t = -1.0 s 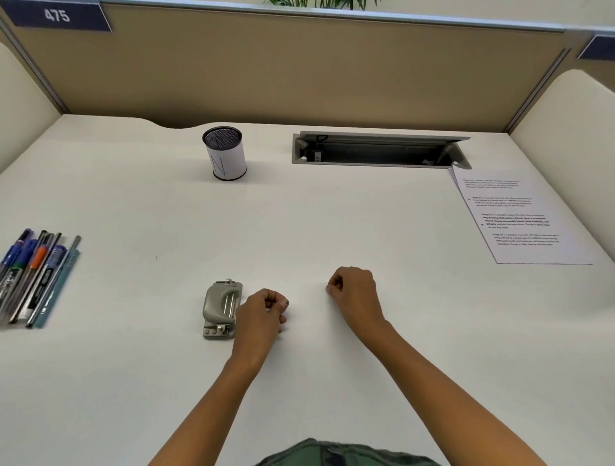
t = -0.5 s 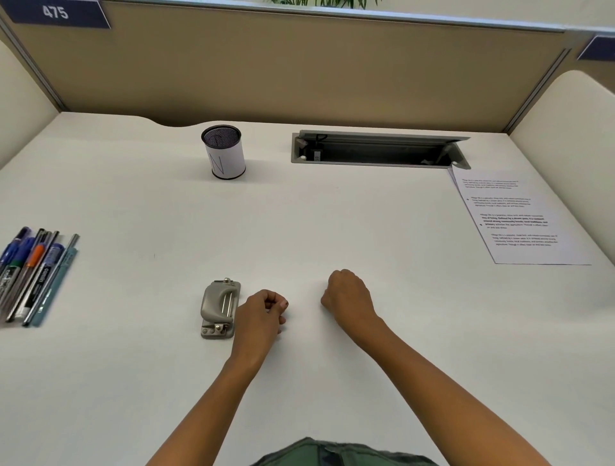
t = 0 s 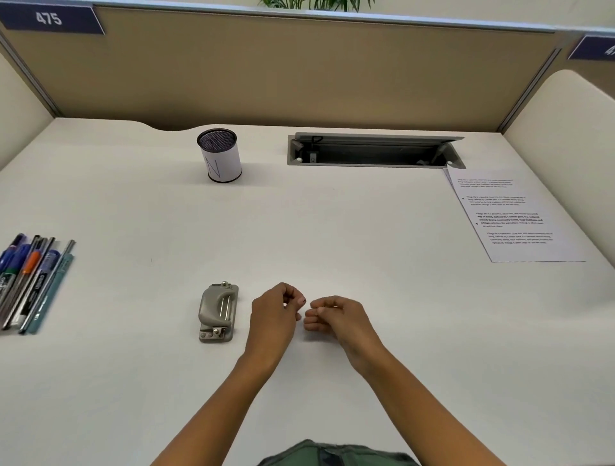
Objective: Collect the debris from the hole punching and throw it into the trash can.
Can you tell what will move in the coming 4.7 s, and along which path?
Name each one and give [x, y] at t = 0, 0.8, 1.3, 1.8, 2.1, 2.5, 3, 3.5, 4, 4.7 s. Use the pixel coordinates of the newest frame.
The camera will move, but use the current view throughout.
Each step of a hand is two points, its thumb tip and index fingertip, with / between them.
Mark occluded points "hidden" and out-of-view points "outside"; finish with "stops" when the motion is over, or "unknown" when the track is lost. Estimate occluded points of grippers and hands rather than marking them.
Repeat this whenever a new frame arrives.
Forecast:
small white paper punch scraps: [285, 304] [308, 310] [315, 305] hidden hidden hidden hidden hidden hidden hidden
left hand: [297, 299]/[304, 302] [299, 296]/[311, 303] [305, 283]/[318, 287] [238, 256]/[248, 255] [178, 270]/[187, 267] [182, 291]/[180, 265] stops
right hand: [321, 309]/[311, 309] [320, 298]/[296, 308] [318, 297]/[297, 299] [329, 284]/[325, 281] [320, 252]/[317, 248] [295, 230]/[294, 232] [339, 298]/[336, 298] [338, 294]/[338, 300] [322, 283]/[327, 284] [256, 190]/[253, 190]

